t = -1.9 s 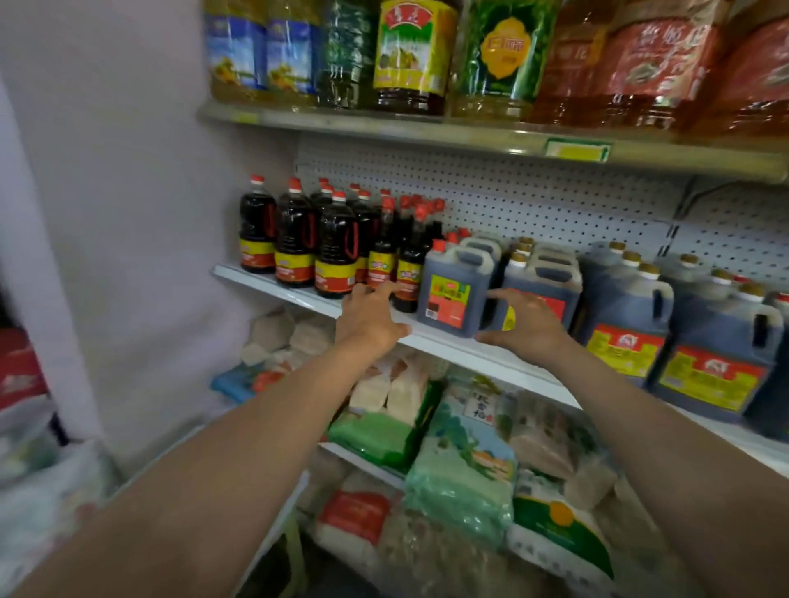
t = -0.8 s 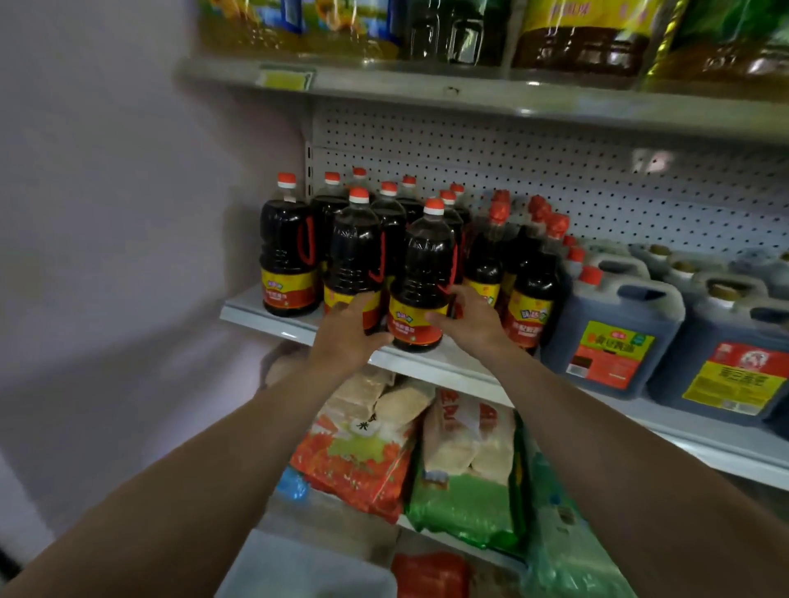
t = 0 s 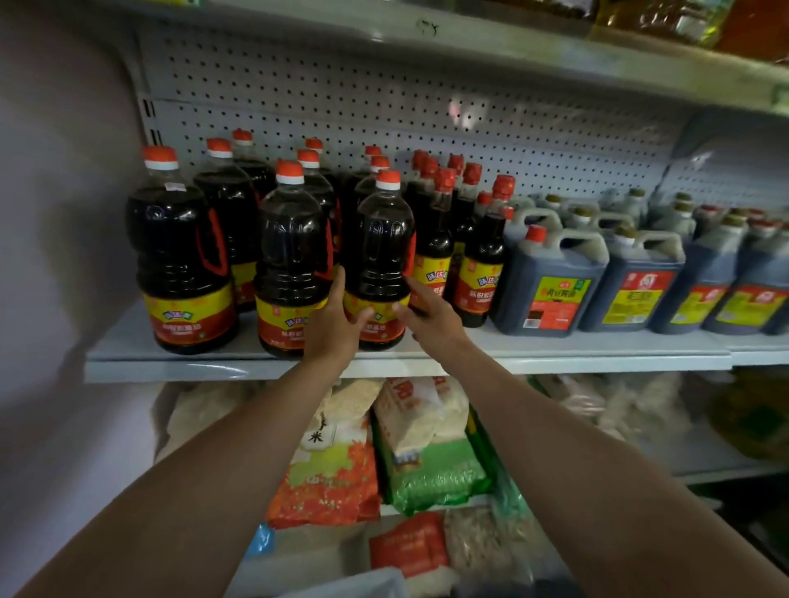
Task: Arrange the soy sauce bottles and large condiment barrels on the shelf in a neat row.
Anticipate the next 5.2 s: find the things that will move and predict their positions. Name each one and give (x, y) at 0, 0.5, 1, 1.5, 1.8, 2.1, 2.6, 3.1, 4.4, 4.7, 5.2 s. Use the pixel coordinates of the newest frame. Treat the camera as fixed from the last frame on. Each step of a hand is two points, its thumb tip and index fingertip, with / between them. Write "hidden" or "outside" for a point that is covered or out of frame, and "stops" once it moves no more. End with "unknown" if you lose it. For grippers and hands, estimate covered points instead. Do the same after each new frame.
large soy sauce bottle with red handle: (180, 253) (180, 253) (180, 253) (180, 253) (180, 253) (180, 253) (180, 253) (180, 253) (205, 255) (210, 256) (212, 252)
left hand: (373, 305)/(337, 265) (377, 287)/(344, 264) (373, 281)/(345, 258) (302, 293)/(275, 295) (290, 283)/(252, 250) (291, 280)/(262, 253) (302, 275)/(270, 247) (295, 280)/(263, 251) (189, 282)/(166, 264) (199, 282)/(176, 265) (209, 278)/(179, 264)
right hand: (391, 302)/(406, 275) (391, 302)/(405, 280) (388, 295)/(402, 275) (351, 305)/(361, 302) (320, 291)/(330, 273) (318, 289)/(326, 271) (325, 284)/(337, 271) (319, 289)/(331, 284) (213, 289)/(226, 267) (225, 289)/(231, 277) (234, 298)/(252, 277)

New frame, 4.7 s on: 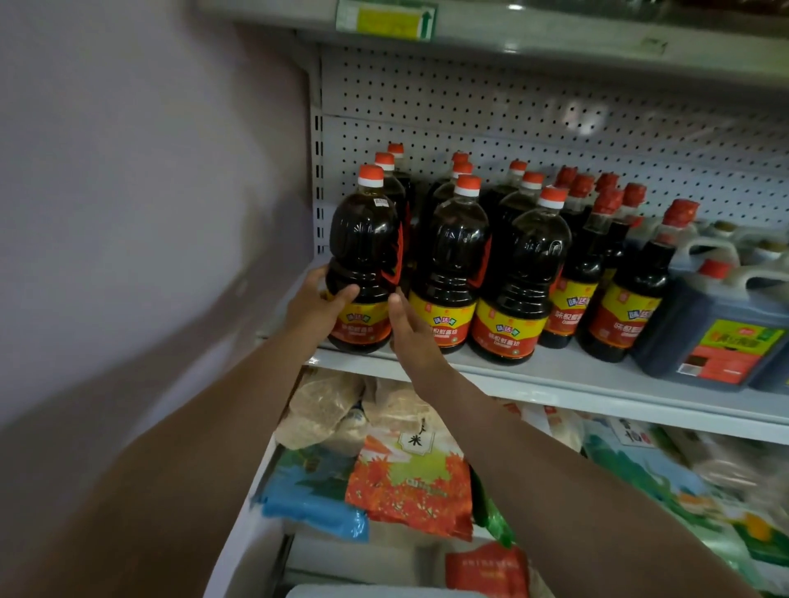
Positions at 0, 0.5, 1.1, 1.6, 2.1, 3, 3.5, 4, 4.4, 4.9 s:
left hand: (358, 284)/(338, 265) (371, 282)/(342, 265) (368, 279)/(342, 264) (367, 273)/(344, 260) (393, 196)/(376, 177) (401, 208)/(378, 186) (378, 124)/(379, 143) (397, 170)/(390, 166) (400, 164)/(394, 168) (399, 172)/(398, 169)
right hand: (388, 295)/(386, 282) (390, 303)/(401, 284) (384, 291)/(402, 277) (406, 245)/(407, 252) (436, 166)/(471, 152) (451, 183)/(462, 179) (460, 141)/(475, 144) (448, 162)/(460, 164) stops

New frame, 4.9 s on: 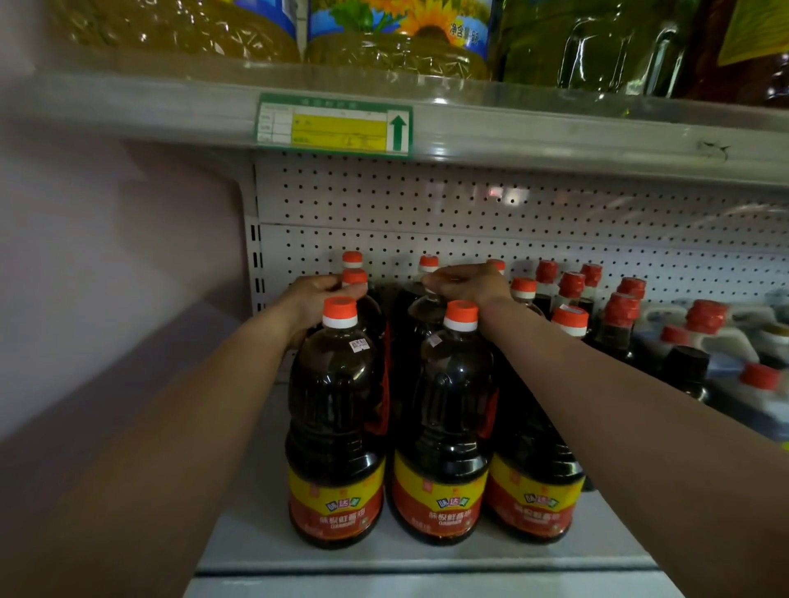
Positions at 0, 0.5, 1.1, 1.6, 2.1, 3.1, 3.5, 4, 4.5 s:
slim soy sauce bottle with red cap: (615, 335) (615, 335) (615, 335) (615, 335) (615, 335) (615, 335) (615, 335) (615, 335) (597, 395)
slim soy sauce bottle with red cap: (688, 360) (688, 360) (688, 360) (688, 360) (688, 360) (688, 360) (688, 360) (688, 360) (683, 405)
left hand: (363, 292)/(360, 284) (348, 235)/(351, 258) (364, 243)/(358, 245) (371, 256)/(366, 259) (370, 248)/(364, 261) (321, 286)/(294, 295) (436, 311)/(377, 276) (710, 455)/(653, 413) (673, 466)/(625, 429)
right hand: (425, 279)/(432, 275) (424, 281)/(435, 273) (425, 283)/(436, 275) (423, 283)/(435, 275) (422, 283)/(437, 275) (485, 286)/(492, 274) (665, 339)/(663, 331) (727, 462)/(705, 446) (717, 466)/(694, 434)

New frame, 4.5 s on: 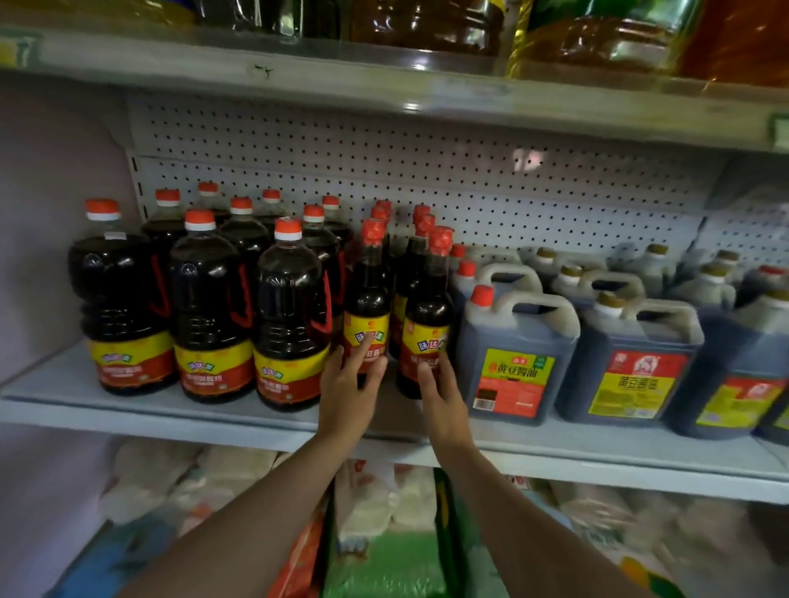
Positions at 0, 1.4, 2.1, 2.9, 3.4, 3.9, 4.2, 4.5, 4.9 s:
slim soy sauce bottle with red cap: (427, 318) (418, 317) (415, 314) (415, 314) (415, 313) (417, 307) stops
left hand: (380, 357)/(369, 332) (390, 361)/(390, 343) (346, 345)/(343, 333) (351, 372)/(352, 353) (389, 354)/(396, 345) (399, 347)/(399, 343) (354, 363)/(344, 344) (358, 356)/(350, 333) (355, 340)/(354, 324)
right hand: (424, 363)/(438, 345) (425, 365)/(424, 352) (374, 357)/(374, 351) (403, 374)/(393, 374) (421, 366)/(420, 356) (420, 355)/(417, 350) (409, 367)/(406, 360) (382, 360)/(376, 351) (375, 344)/(368, 343)

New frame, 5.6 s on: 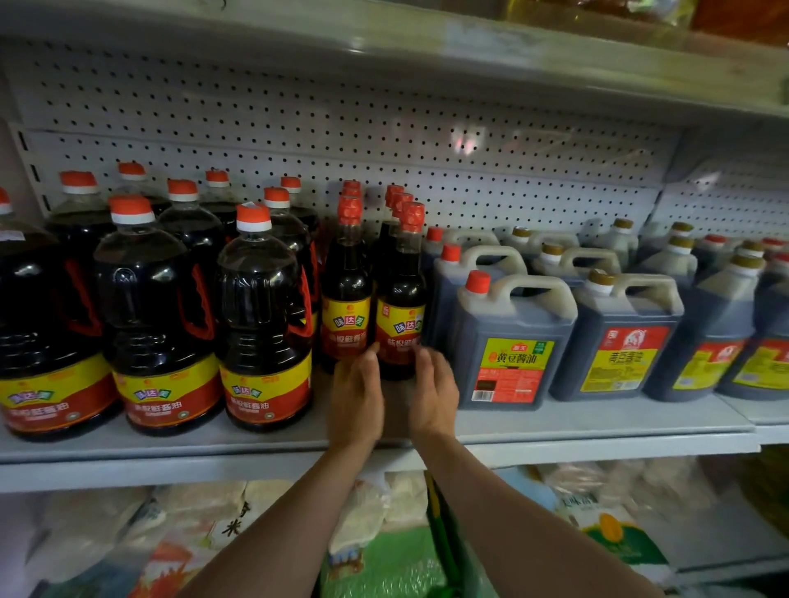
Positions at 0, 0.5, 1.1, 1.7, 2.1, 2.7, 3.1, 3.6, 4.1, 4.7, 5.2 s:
square soy sauce jug with red cap: (510, 343) (510, 343) (504, 343) (497, 339) (494, 338) (508, 342) (504, 345) stops
left hand: (365, 353)/(371, 338) (383, 349)/(378, 338) (479, 357)/(448, 333) (475, 360)/(444, 343) (478, 360)/(446, 341) (501, 266)/(471, 271) (496, 223)/(504, 253) (467, 226)/(471, 236) (473, 228)/(478, 230) (467, 243)/(484, 258) (468, 258)/(459, 274)
right hand: (419, 350)/(408, 347) (410, 345)/(404, 348) (568, 372)/(564, 359) (587, 363)/(556, 349) (576, 370)/(560, 351) (616, 287)/(582, 294) (563, 230)/(552, 236) (508, 222)/(501, 240) (499, 230)/(517, 237) (507, 220)/(512, 248) (532, 227)/(526, 252)

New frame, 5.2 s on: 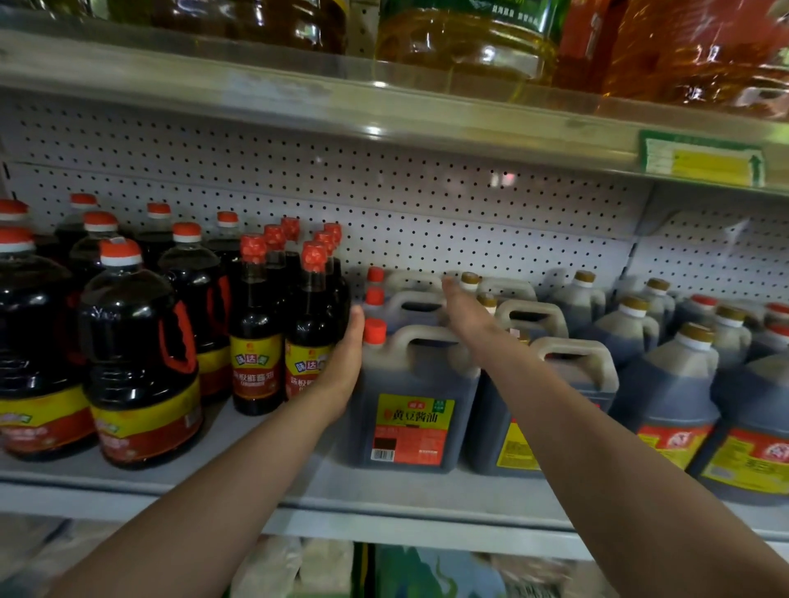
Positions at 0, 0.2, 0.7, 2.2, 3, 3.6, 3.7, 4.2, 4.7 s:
square soy sauce jug with red cap: (413, 398) (411, 401) (404, 396) (404, 387) (404, 376) stops
left hand: (362, 304)/(378, 319) (356, 295)/(384, 321) (343, 298)/(377, 324) (372, 418)/(344, 381) (380, 413)/(350, 386) (379, 405)/(353, 378) (382, 405)/(354, 375) (344, 347)/(355, 363) (341, 350)/(361, 360)
right hand: (450, 275)/(457, 300) (447, 270)/(456, 301) (439, 267)/(440, 297) (425, 433)/(467, 400) (434, 413)/(456, 402) (430, 401)/(455, 389) (428, 399)/(449, 388) (429, 370)/(439, 365) (424, 375)/(427, 375)

